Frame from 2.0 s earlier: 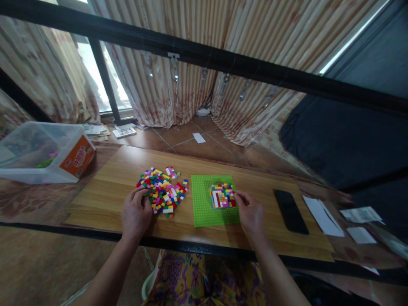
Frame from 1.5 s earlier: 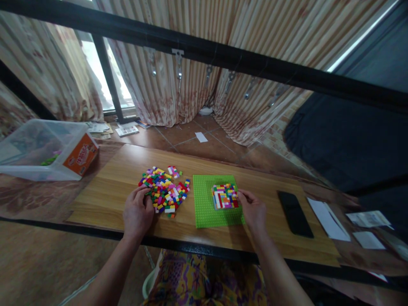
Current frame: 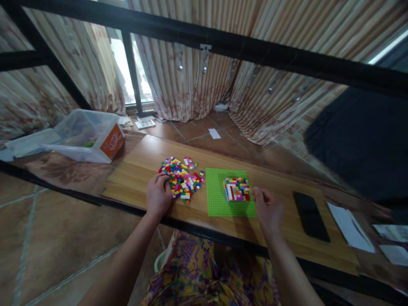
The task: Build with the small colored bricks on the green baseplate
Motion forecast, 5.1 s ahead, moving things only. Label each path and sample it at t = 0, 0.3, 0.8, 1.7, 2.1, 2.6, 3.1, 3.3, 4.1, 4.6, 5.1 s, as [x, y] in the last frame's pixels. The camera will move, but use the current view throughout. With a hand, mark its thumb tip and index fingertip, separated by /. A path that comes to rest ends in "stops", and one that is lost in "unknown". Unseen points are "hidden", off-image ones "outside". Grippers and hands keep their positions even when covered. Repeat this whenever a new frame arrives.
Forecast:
small green brick: [187, 201] [187, 201] [186, 205] [243, 190] [242, 189] [244, 189] [244, 190] [243, 189] hidden hidden hidden
right hand: [253, 189]/[248, 192] [202, 205]/[197, 207] [185, 206]/[182, 208] [246, 190]/[242, 188] [244, 189]/[241, 187] [243, 189]/[244, 186] [243, 188]/[245, 185] [243, 189]/[245, 185] [245, 183]/[245, 183] [243, 183]/[243, 184] [219, 192]/[215, 189]

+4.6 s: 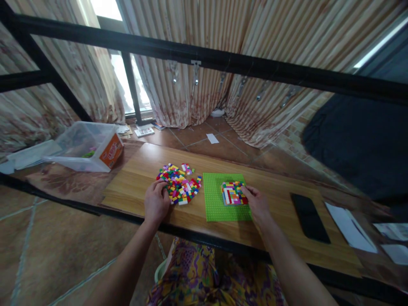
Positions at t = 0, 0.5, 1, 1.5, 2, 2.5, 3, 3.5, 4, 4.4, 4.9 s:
small purple brick: hidden hidden hidden [188, 198] [189, 204] stops
right hand: [240, 187]/[240, 187] [217, 196]/[212, 194] [197, 195]/[192, 192] [195, 198]/[190, 198] [203, 198]/[199, 200] [199, 199]/[193, 200] [201, 199]/[198, 200] [201, 204]/[199, 204] [197, 204]/[194, 204] [196, 204]/[193, 205] [196, 205]/[193, 208]

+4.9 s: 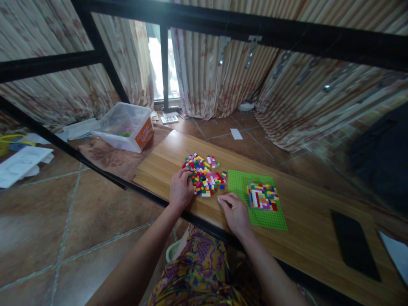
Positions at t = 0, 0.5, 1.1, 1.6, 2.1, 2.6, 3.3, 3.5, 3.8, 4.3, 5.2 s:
small purple brick: [219, 200] [233, 203] [280, 197] [277, 193] [276, 193] [276, 193] [278, 192] [277, 191] [276, 191] [277, 191] [325, 205]
left hand: [190, 178]/[194, 175] [190, 177]/[193, 174] [190, 177]/[194, 174] [190, 177]/[193, 175] [190, 177]/[193, 174] [190, 177]/[193, 174] [190, 177]/[193, 174] [190, 177]/[193, 174] [190, 177]/[193, 174] [190, 177]/[193, 174] [262, 208]/[269, 196]
right hand: [220, 198]/[215, 200] [230, 203]/[223, 203] [276, 196]/[271, 196] [273, 195]/[267, 196] [273, 195]/[265, 197] [273, 198]/[265, 199] [275, 197]/[268, 195] [274, 195]/[267, 194] [273, 194]/[266, 193] [273, 193]/[265, 193] [293, 200]/[283, 199]

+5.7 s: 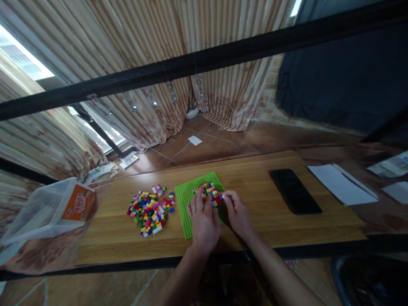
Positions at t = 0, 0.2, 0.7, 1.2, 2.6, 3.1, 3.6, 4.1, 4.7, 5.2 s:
left hand: [213, 209]/[213, 195] [213, 209]/[214, 195] [213, 210]/[216, 197] [214, 209]/[216, 197] [202, 214]/[202, 200] [192, 220]/[194, 207] [176, 240]/[183, 232] [179, 240]/[186, 230] [181, 240]/[186, 230] [173, 233]/[180, 225]
right hand: [226, 197]/[221, 198] [225, 197]/[221, 199] [224, 198]/[221, 199] [224, 199]/[220, 200] [210, 194]/[208, 196] [211, 196]/[208, 194] [242, 216]/[240, 211] [244, 219]/[242, 213] [243, 218]/[242, 213] [243, 214]/[242, 211]

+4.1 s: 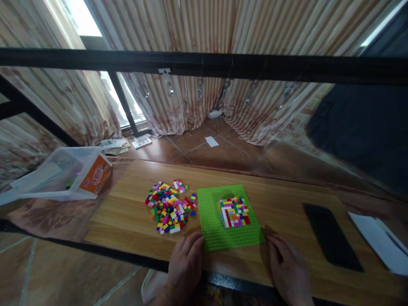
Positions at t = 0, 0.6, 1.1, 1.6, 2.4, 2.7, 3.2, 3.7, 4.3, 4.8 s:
small blue brick: [193, 214] [193, 214] [193, 214] [192, 205] [237, 201] [244, 204] [244, 205] [244, 204] hidden hidden
left hand: [197, 247]/[206, 238] [198, 247]/[207, 239] [192, 237]/[200, 231] [190, 214]/[197, 209] [235, 202]/[242, 203] [238, 205]/[245, 208] [238, 208]/[246, 209] [234, 208]/[244, 205] [230, 204]/[237, 200] [221, 202]/[229, 197]
right hand: [270, 246]/[266, 238] [271, 245]/[267, 238] [270, 241]/[266, 235] [270, 240]/[266, 238] [253, 199]/[248, 197] [249, 204]/[243, 202] [248, 205]/[243, 204] [249, 204]/[243, 204] [240, 201]/[240, 195] [238, 201]/[239, 196]

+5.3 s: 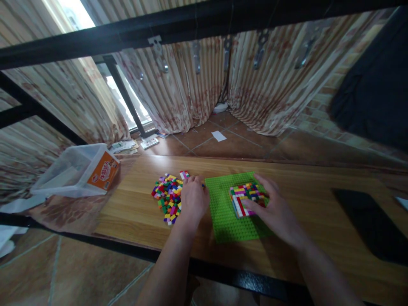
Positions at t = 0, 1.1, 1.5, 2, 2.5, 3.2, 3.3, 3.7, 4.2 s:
small yellow brick: hidden [229, 190] [238, 190] [233, 188] [232, 191] [234, 190] [238, 192] [243, 194] hidden
small dark green brick: hidden hidden [241, 194] [275, 193] [257, 198] [255, 195] [255, 195] [253, 193] [250, 192]
left hand: [202, 188]/[205, 183] [232, 188]/[231, 185] [242, 191]/[240, 192] [238, 190]/[236, 190] [235, 192]/[236, 193] [236, 191]/[235, 187] [239, 191]/[237, 184] [241, 193]/[238, 184] [247, 197]/[241, 181]
right hand: [244, 198]/[250, 178] [248, 195]/[245, 182] [248, 198]/[241, 190] [275, 195]/[274, 196] [259, 200]/[255, 198] [257, 197]/[251, 197] [257, 197]/[251, 196] [256, 197]/[248, 195] [255, 195]/[249, 191]

